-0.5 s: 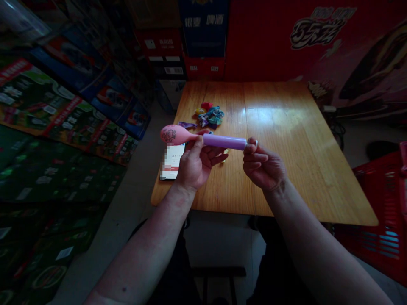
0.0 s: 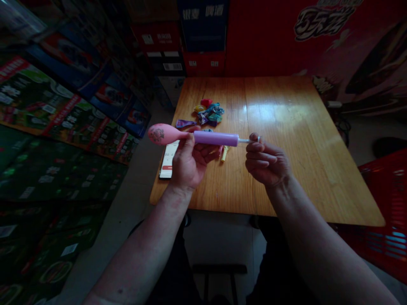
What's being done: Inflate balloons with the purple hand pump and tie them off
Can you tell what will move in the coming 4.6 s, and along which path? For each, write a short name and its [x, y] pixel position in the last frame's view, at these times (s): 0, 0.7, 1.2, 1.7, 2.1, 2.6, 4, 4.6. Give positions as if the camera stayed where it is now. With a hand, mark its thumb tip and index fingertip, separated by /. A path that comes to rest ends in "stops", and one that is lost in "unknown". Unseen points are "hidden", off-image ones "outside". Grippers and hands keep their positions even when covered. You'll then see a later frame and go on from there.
purple hand pump: [216, 139] [224, 145] [213, 139] [222, 143] [223, 146] [205, 137] [214, 143] [216, 145]
pink printed balloon: [164, 134] [173, 139] [164, 135] [174, 139] [176, 143] [155, 136] [168, 139] [168, 140]
left hand: [188, 131]/[196, 126] [195, 134]/[202, 129] [188, 132]/[196, 129] [200, 136]/[205, 130] [199, 138]/[205, 135] [186, 135]/[193, 131] [188, 135]/[196, 132] [192, 137]/[199, 132]
right hand: [256, 142]/[259, 137] [254, 144]/[257, 142] [259, 140]/[262, 139] [248, 144]/[249, 141] [251, 143]/[254, 141] [262, 140]/[262, 140] [247, 142]/[248, 140] [242, 142]/[242, 143]

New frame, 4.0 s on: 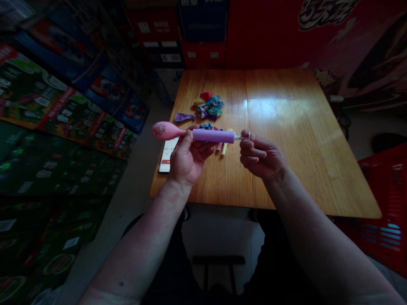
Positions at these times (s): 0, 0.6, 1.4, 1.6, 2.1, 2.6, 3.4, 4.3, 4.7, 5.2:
purple hand pump: [214, 136] [216, 137] [219, 137] [217, 136] [218, 136] [206, 131] [214, 135] [218, 136] [219, 139] [217, 136]
pink printed balloon: [167, 130] [167, 132] [170, 131] [168, 131] [167, 131] [153, 126] [166, 130] [172, 133] [178, 135] [171, 130]
left hand: [187, 127]/[196, 124] [192, 128]/[199, 124] [194, 128]/[202, 124] [191, 127]/[200, 123] [192, 128]/[200, 125] [182, 126]/[190, 121] [188, 127]/[197, 123] [193, 129]/[201, 125] stops

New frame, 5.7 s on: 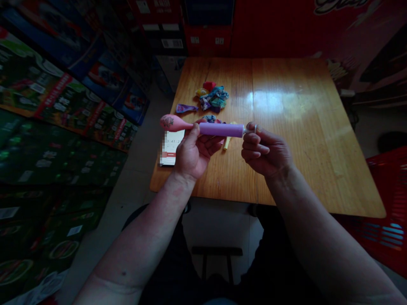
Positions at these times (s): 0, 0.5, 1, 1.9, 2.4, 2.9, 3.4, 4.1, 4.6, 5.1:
purple hand pump: [221, 130] [213, 124] [220, 129] [218, 130] stops
pink printed balloon: [174, 123] [168, 124] [172, 124] [171, 124] [174, 128] [171, 125] [168, 123] [177, 128] [184, 134] [170, 129]
left hand: [197, 121]/[206, 118] [186, 114]/[197, 113] [196, 121]/[204, 116] [193, 119]/[203, 117] [194, 121]/[203, 118] [193, 120]/[203, 118] [191, 120]/[201, 117] [193, 121]/[204, 119] [197, 127]/[206, 124] [193, 125]/[204, 120]
right hand: [250, 127]/[253, 127] [263, 119]/[260, 121] [249, 127]/[248, 127] [246, 126]/[246, 128] [248, 128]/[249, 130] [249, 125]/[249, 128] [246, 126]/[245, 130] [246, 127]/[246, 129] stops

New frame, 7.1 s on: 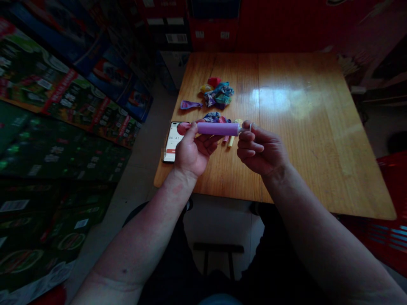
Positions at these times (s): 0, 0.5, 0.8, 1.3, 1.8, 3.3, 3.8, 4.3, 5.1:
purple hand pump: [218, 129] [217, 128] [218, 130] [221, 130] [228, 131] outside outside outside outside
pink printed balloon: [184, 129] [183, 128] [185, 129] [187, 130] [193, 130] hidden hidden outside outside
left hand: [195, 120]/[204, 117] [195, 121]/[204, 117] [197, 122]/[206, 119] [198, 124]/[208, 119] [203, 124]/[214, 122] unknown
right hand: [246, 123]/[246, 127] [246, 123]/[248, 126] [248, 126]/[249, 127] [251, 127]/[249, 127] [258, 127]/[258, 127] outside unknown

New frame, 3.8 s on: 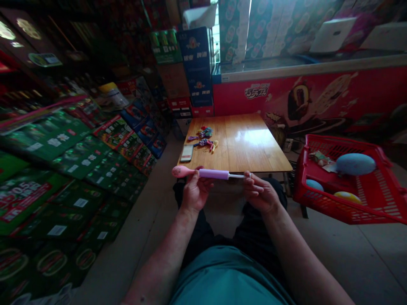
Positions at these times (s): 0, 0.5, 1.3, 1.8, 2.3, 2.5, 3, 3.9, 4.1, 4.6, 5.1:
purple hand pump: [214, 175] [218, 178] [213, 173] [211, 174] [207, 170] [215, 173] [214, 175] [219, 169] [207, 168] [206, 166] [218, 161]
pink printed balloon: [182, 172] [186, 174] [182, 173] [178, 173] [174, 172] [183, 173] [181, 173] [187, 167] [176, 169] [174, 167] [187, 159]
left hand: [198, 171]/[201, 167] [202, 174]/[206, 171] [199, 171]/[201, 168] [197, 171]/[199, 168] [195, 169]/[198, 166] [202, 170]/[204, 168] [200, 172]/[203, 170] [205, 166]/[208, 164] [196, 166]/[199, 164] [194, 163]/[198, 161] [204, 158]/[208, 156]
right hand: [247, 176]/[247, 174] [235, 178]/[236, 177] [243, 172]/[243, 171] [243, 174]/[242, 173] [241, 170]/[241, 168] [232, 171]/[232, 170] [231, 174]/[232, 173] [233, 169]/[234, 167] [240, 168]/[241, 165] [241, 167]/[242, 164] [235, 163]/[236, 160]

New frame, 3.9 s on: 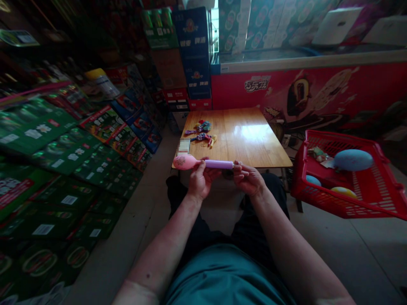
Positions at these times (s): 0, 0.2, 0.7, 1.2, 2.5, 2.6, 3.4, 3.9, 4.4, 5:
purple hand pump: [219, 164] [207, 163] [206, 161] [219, 156] [206, 127] [201, 125] [210, 131] stops
pink printed balloon: [185, 162] [174, 164] [172, 163] [186, 154] [187, 124] [185, 125] [191, 129] [190, 131] [188, 129] [186, 129]
left hand: [204, 161]/[208, 159] [195, 161]/[198, 159] [194, 158]/[197, 156] [204, 153]/[208, 151] [195, 124]/[198, 123] [195, 124]/[197, 124] [201, 128]/[204, 128] [200, 129]/[203, 129] stops
right hand: [235, 164]/[236, 163] [242, 163]/[243, 160] [244, 162]/[244, 159] [237, 158]/[238, 155] [221, 128]/[221, 125] [224, 127]/[223, 124] [220, 131]/[220, 128] [219, 131]/[219, 129] stops

